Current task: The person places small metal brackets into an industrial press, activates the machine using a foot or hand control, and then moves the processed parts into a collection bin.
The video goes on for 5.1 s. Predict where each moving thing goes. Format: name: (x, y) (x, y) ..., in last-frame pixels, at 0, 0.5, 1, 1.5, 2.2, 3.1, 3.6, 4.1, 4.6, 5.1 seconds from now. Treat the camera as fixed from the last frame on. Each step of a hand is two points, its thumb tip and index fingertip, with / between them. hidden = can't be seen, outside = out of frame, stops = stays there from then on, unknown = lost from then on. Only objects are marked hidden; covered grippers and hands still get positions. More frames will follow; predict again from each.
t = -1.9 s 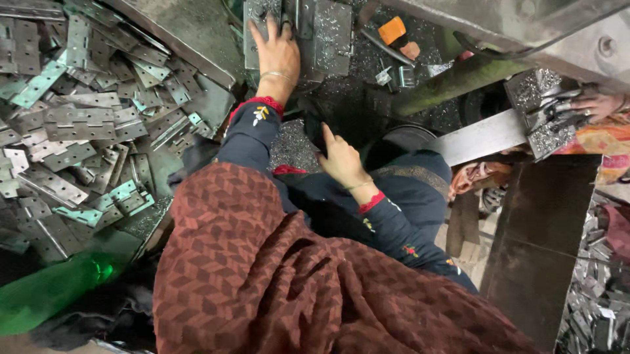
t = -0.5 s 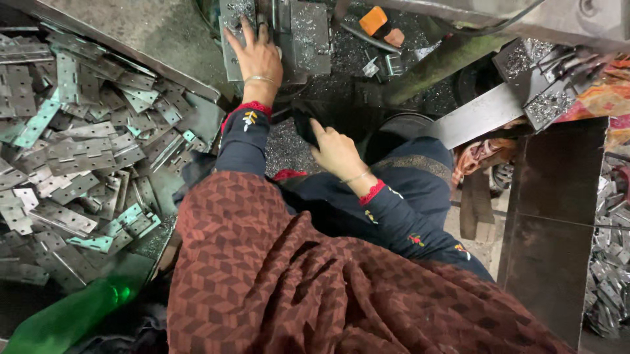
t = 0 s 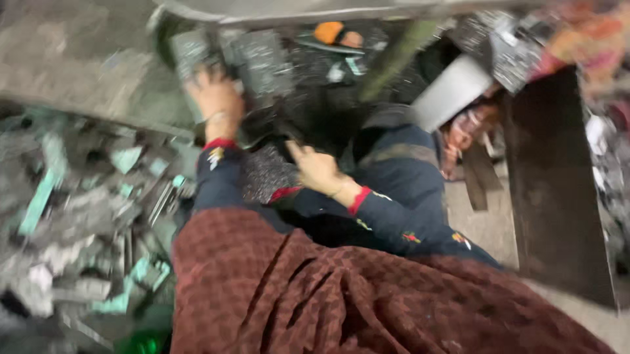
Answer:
black press lever handle: (283, 135) (300, 114) (288, 125) hidden hidden (290, 129) (292, 133) (290, 137) (289, 134) (295, 134)
steel hinge: (222, 61) (247, 75) (235, 89) (253, 102) (236, 92) (235, 69) (229, 65) (226, 62) stops
left hand: (236, 90)/(227, 80) (255, 109)/(241, 107) (236, 98)/(235, 92) (229, 102)/(226, 97) (247, 117)/(239, 108) (235, 88)/(223, 84) (226, 86)/(219, 82) stops
right hand: (301, 168)/(290, 140) (299, 135)/(299, 127) (298, 145)/(300, 132) (274, 107)/(281, 90) (268, 140)/(262, 124) (303, 167)/(298, 137) (302, 169)/(300, 142) (304, 174)/(299, 146) (289, 161)/(289, 143) (292, 161)/(292, 150)

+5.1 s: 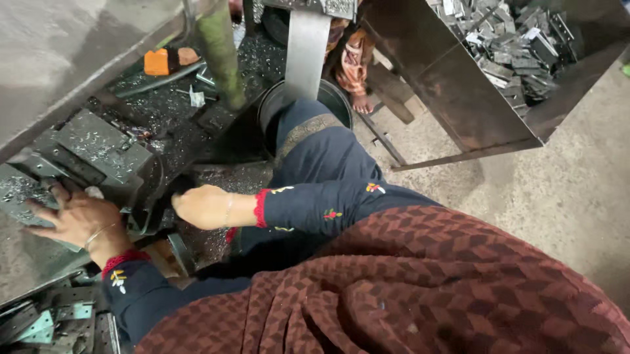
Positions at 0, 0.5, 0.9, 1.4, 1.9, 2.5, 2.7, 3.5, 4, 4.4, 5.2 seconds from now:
black press lever handle: (180, 189) (180, 194) (179, 194) (167, 197) (161, 219) (166, 217) (179, 220) (193, 216) (192, 219) (171, 217) (190, 217)
steel hinge: (67, 169) (61, 170) (63, 168) (62, 172) (58, 180) (64, 185) (64, 185) (72, 174) (62, 174) (55, 173) (46, 167)
left hand: (91, 194)/(80, 193) (88, 194)/(75, 188) (83, 194)/(66, 182) (83, 189)/(68, 184) (82, 196)/(72, 194) (98, 200)/(90, 199) (100, 200)/(91, 200) (102, 194)/(99, 193) (86, 191)/(78, 189) (94, 194)/(85, 192) (90, 187)/(74, 184)
right hand: (198, 213)/(191, 203) (213, 215)/(192, 195) (216, 212)/(195, 195) (202, 210)/(186, 198) (191, 222)/(163, 203) (198, 219)/(171, 201) (207, 224)/(181, 205) (218, 220)/(192, 203) (220, 226)/(193, 206) (200, 217)/(172, 200) (219, 222)/(193, 203)

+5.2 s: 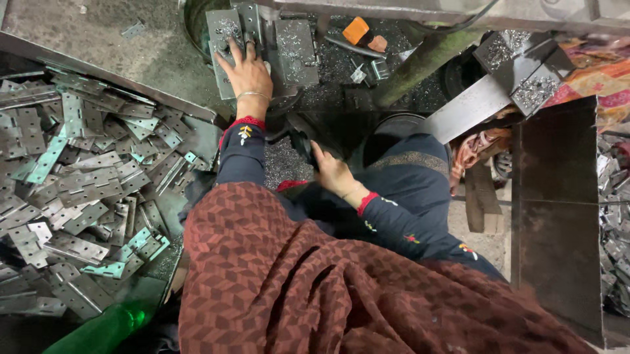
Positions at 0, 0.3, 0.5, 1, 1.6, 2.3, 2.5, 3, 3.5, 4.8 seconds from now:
black press lever handle: (302, 146) (308, 130) (307, 110) (315, 105) (322, 104) (314, 101) (305, 108) (292, 114) (290, 114) (299, 147)
steel hinge: (169, 173) (169, 173) (174, 173) (186, 172) (199, 172) (124, 160) (127, 104) (257, 61) (268, 75) (259, 49)
left hand: (265, 64)/(256, 54) (265, 73)/(253, 56) (238, 81)/(227, 53) (189, 132)/(178, 135) (215, 177)/(212, 172) (158, 156)/(146, 135) (153, 111)/(127, 95) (271, 98)/(268, 82) (271, 97)/(267, 96) (265, 83)/(257, 80)
right hand: (315, 167)/(315, 138) (318, 160)/(316, 133) (313, 129)/(312, 115) (310, 117)/(311, 119) (313, 118)/(315, 118) (308, 117)/(310, 119) (300, 122)/(301, 125) (285, 125)/(290, 112) (285, 125)/(286, 106) (313, 173)/(310, 138)

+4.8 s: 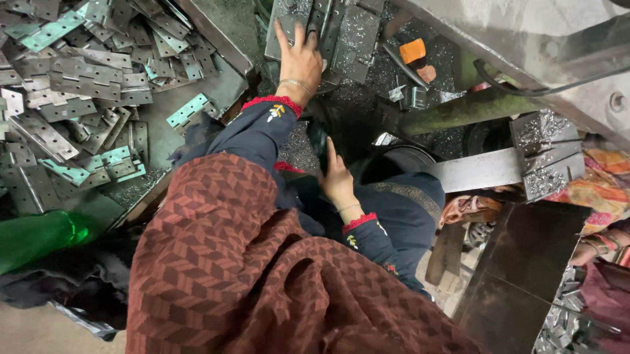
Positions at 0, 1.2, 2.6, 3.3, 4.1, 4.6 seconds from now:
black press lever handle: (318, 139) (320, 142) (324, 125) stops
steel hinge: (326, 25) (326, 20) (321, 55) (328, 55) (345, 61) (324, 60)
left hand: (317, 60)/(310, 53) (317, 40)/(313, 32) (314, 84)/(308, 81) (319, 77)/(316, 63) (324, 65)/(318, 68) (302, 58)/(298, 35)
right hand: (318, 170)/(333, 136) (320, 167)/(331, 131) (328, 150)/(336, 120) (328, 150)/(339, 119) (346, 96)/(362, 73) (336, 90)/(332, 74)

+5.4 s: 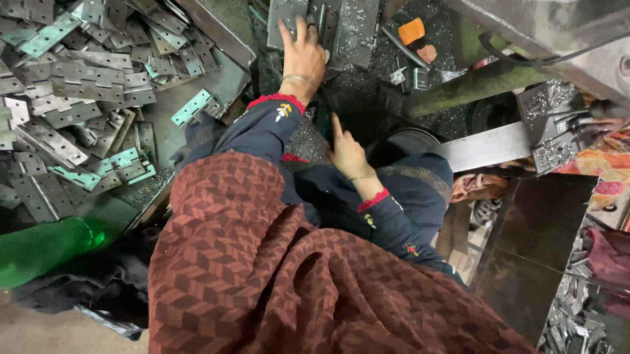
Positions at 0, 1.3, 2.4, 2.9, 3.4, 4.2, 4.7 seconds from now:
black press lever handle: (325, 122) (324, 122) (322, 129) (333, 107) stops
shiny greenish steel hinge: (196, 109) (196, 109) (196, 109) (198, 108) (201, 106) (172, 94) (329, 44)
left hand: (318, 57)/(313, 50) (319, 41)/(316, 31) (321, 32)/(315, 18) (244, 34)/(233, 29) (197, 106)/(186, 95) (172, 85)/(156, 62) (313, 69)/(314, 54)
right hand: (329, 151)/(338, 114) (335, 147)/(342, 112) (328, 155)/(336, 120) (332, 116)/(343, 94) (335, 114)/(344, 106) stops

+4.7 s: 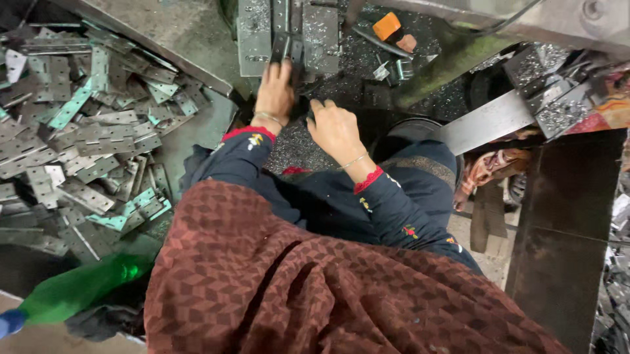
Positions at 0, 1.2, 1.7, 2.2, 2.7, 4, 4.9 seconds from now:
black press lever handle: (312, 110) (310, 119) (318, 130) (312, 136) (312, 127) (311, 135) (309, 121)
shiny greenish steel hinge: (286, 54) (284, 41) (285, 38) (279, 32) (281, 24) (281, 20) (288, 60)
left hand: (288, 78)/(286, 64) (287, 70)/(283, 64) (288, 66)/(284, 61) (291, 64)/(284, 63) (289, 52)/(284, 51) (289, 47)/(281, 36) (288, 94)/(284, 93)
right hand: (310, 119)/(316, 105) (318, 144)/(325, 110) (322, 149)/(327, 116) (320, 160)/(326, 127) (322, 152)/(324, 120) (320, 160)/(323, 128) (317, 140)/(321, 113)

